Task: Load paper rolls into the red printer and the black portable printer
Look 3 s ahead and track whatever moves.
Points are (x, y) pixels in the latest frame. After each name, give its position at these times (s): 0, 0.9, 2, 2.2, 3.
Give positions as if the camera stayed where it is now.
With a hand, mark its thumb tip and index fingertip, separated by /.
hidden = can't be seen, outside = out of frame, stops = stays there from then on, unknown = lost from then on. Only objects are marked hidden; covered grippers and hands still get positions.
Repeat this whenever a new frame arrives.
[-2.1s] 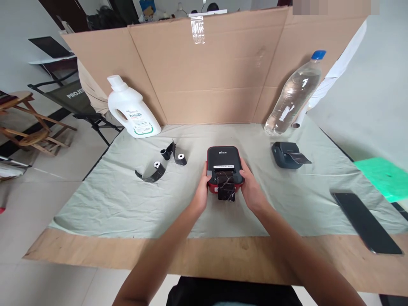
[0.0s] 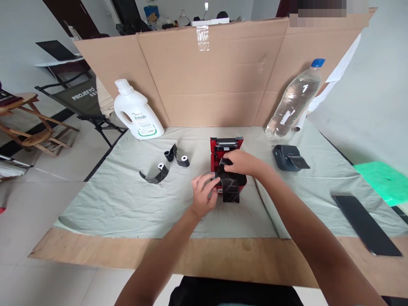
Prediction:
black paper roll with white core: (228, 173) (164, 178) (181, 182) stops
black paper roll with white core: (162, 170) hidden hidden (154, 164) (219, 175)
left hand: (213, 188)/(219, 179) (212, 184)/(208, 170) (224, 189)/(215, 174) (221, 189)/(218, 177) (219, 185)/(214, 171)
right hand: (227, 166)/(227, 168) (175, 185)/(169, 178) unknown

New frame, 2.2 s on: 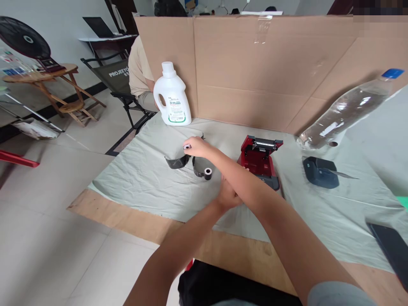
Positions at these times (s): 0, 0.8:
black paper roll with white core: (187, 150) (260, 175)
left hand: (250, 189)/(247, 176) (256, 184)/(253, 170)
right hand: (188, 148)/(183, 147) (266, 173)/(257, 159)

